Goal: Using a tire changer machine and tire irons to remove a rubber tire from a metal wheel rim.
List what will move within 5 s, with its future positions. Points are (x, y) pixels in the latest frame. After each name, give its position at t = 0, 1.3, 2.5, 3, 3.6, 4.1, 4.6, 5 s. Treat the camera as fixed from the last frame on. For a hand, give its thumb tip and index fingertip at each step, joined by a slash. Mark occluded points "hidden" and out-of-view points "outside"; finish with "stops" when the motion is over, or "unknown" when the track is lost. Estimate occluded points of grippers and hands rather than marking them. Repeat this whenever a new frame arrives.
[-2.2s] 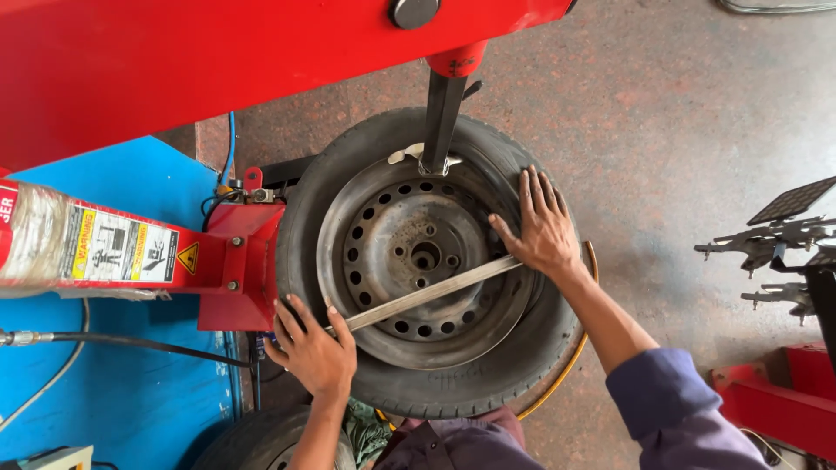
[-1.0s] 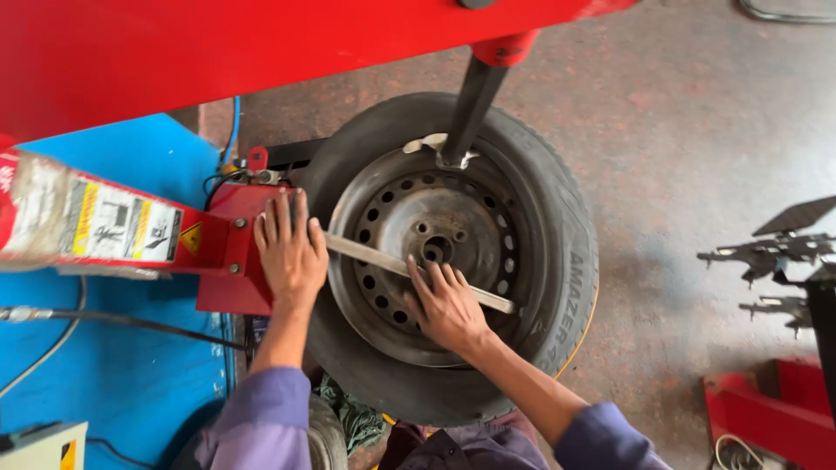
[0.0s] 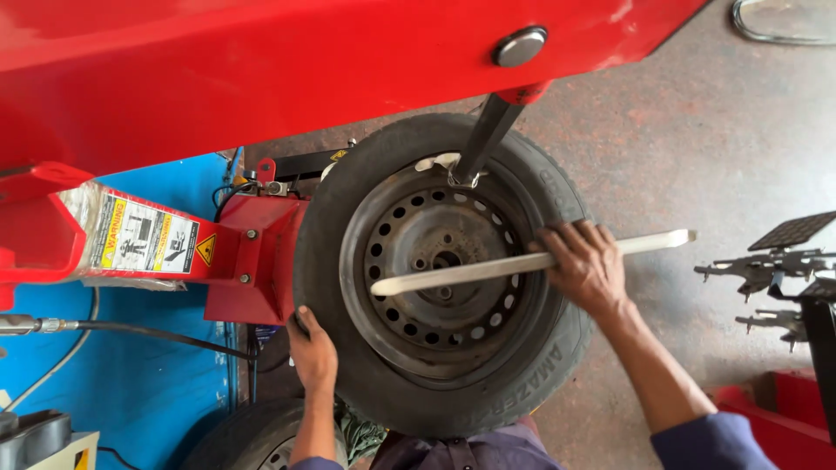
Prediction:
black rubber tire: (441, 274) (439, 269) hidden hidden (465, 255) (457, 259) (446, 274) (443, 256)
metal tire iron: (533, 261) (508, 305) (719, 20) outside (602, 29) (603, 63) (564, 156) (535, 226)
left hand: (301, 306)/(293, 309) (300, 351)/(326, 335) unknown
right hand: (536, 248)/(546, 244) (538, 308)/(519, 267) outside outside outside (653, 33)/(594, 81) (662, 24)/(612, 37) (686, 134)/(639, 169)

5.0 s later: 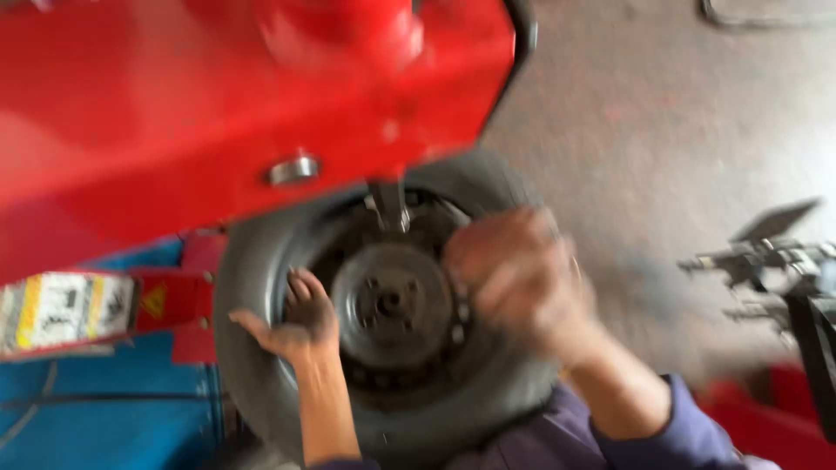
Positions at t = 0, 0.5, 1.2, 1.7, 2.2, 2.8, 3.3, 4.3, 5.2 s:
black rubber tire: (388, 307) (388, 339) (383, 343) (383, 329) (386, 334) (386, 334) (383, 334) (384, 339) (387, 342)
metal tire iron: (440, 293) (414, 379) (415, 367) (407, 358) (397, 368) (375, 375) (362, 380) (361, 365) (356, 358)
steel wheel rim: (391, 304) (391, 304) (391, 304) (391, 324) stops
left hand: (235, 310)/(289, 274) (341, 394)/(373, 365) (449, 469)/(399, 421) (402, 467)/(374, 414) (360, 461)/(348, 407) (331, 446)/(333, 397) (317, 394)/(248, 390) (295, 369)/(237, 347) (284, 346)/(236, 313)
right hand: (511, 234)/(484, 262) outside (452, 317)/(449, 305) (457, 258)/(473, 202) (466, 277)/(494, 218) (459, 293)/(502, 231) (459, 297)/(507, 237) (457, 335)/(527, 287) (447, 364)/(528, 326)

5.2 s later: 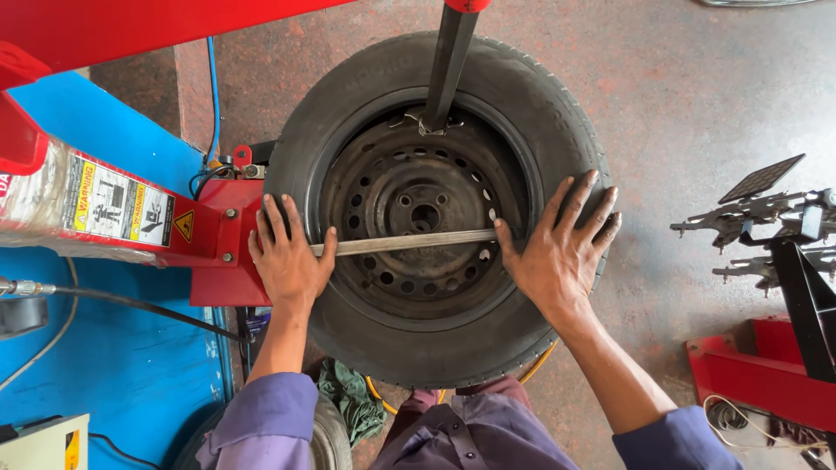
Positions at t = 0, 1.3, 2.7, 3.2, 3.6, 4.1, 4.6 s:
black rubber tire: (436, 211) (436, 215) (457, 216) (447, 186) (475, 119) (318, 284) (316, 321)
metal tire iron: (398, 243) (353, 201) (673, 114) (656, 146) (583, 104) (486, 155) (446, 188)
steel wheel rim: (425, 218) (423, 198) stops
left hand: (330, 229)/(284, 195) (429, 292)/(404, 283) (554, 280)/(462, 259) (556, 295)/(460, 266) (592, 164)/(494, 183) (395, 393)/(386, 386) (411, 426)/(396, 420)
right hand: (499, 222)/(575, 180) (411, 246)/(403, 212) (719, 202)/(735, 224) (702, 200)/(710, 211) (620, 122)/(622, 118) (509, 158)/(509, 157) (459, 191)/(463, 197)

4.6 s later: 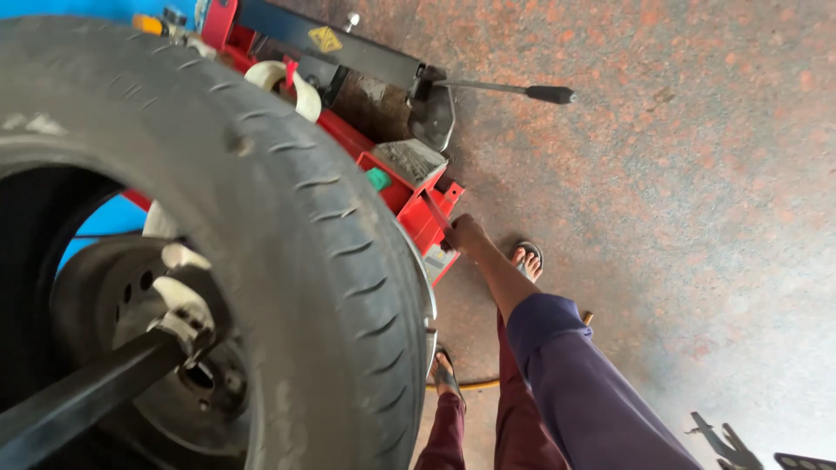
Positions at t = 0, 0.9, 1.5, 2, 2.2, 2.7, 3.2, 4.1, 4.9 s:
black rubber tire: (163, 287) (188, 335) (213, 289) (215, 295) (222, 294) (264, 256) (262, 241) (247, 287) (688, 265)
left hand: outside/(142, 446) outside outside outside outside (291, 456)/(270, 414) (303, 424)/(283, 397) outside outside

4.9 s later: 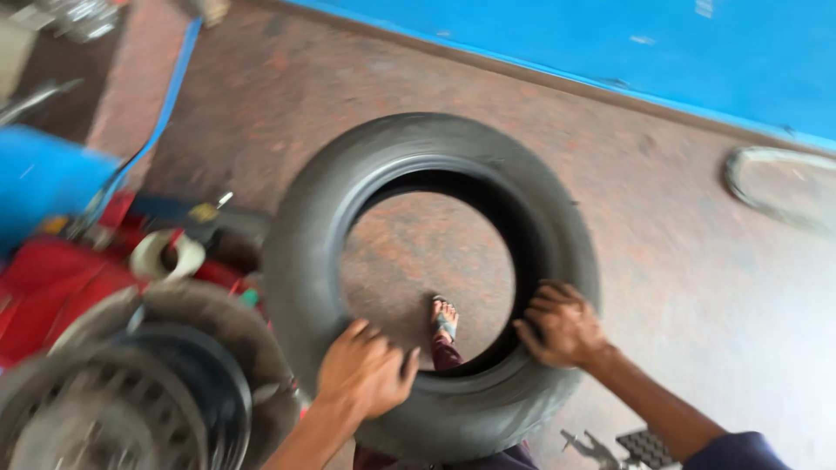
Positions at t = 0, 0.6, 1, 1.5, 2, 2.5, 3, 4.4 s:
black rubber tire: (431, 285) (541, 253) stops
small green scrubbing pad: (249, 298) (249, 298) (249, 298) (269, 297) (294, 295) (271, 333) (263, 354) (263, 388)
left hand: (415, 355)/(384, 364) (447, 369)/(435, 351) outside outside (194, 454)/(184, 445) (264, 353)/(262, 341) (239, 399)/(218, 387) (42, 409)/(28, 402)
right hand: (518, 324)/(529, 316) (480, 315)/(479, 304) (355, 316)/(354, 307) (244, 307)/(228, 294) (291, 295)/(289, 288) (281, 334)/(279, 328) (246, 366)/(250, 361) (256, 380)/(258, 366)

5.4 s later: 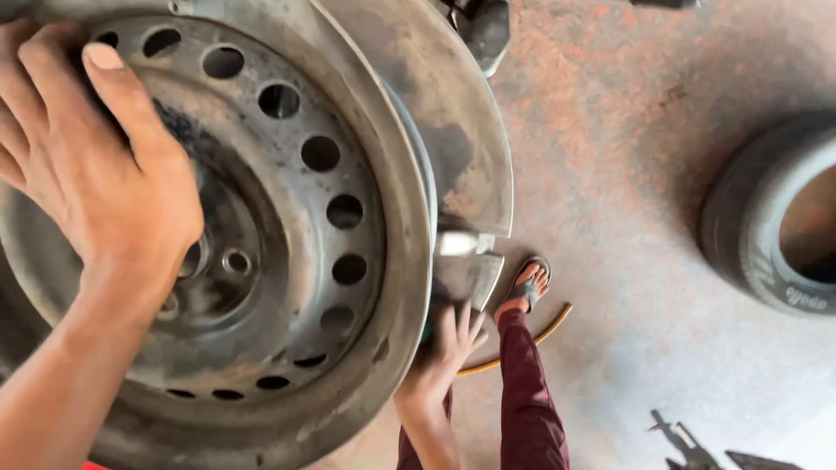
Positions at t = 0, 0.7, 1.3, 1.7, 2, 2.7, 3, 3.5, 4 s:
left hand: (108, 88)/(85, 53) (137, 93)/(118, 56) (135, 98)/(122, 67) (131, 102)/(108, 59) (128, 94)/(85, 50) (137, 93)/(95, 47) (138, 104)/(87, 43) (131, 105)/(77, 44) (117, 100)/(79, 50)
right hand: (413, 304)/(450, 270) (440, 326)/(443, 301) (421, 333)/(422, 292) (416, 331)/(418, 290) (419, 341)/(415, 304) (433, 306)/(431, 263) (443, 292)/(431, 246) (415, 325)/(420, 292) (414, 325)/(418, 293)

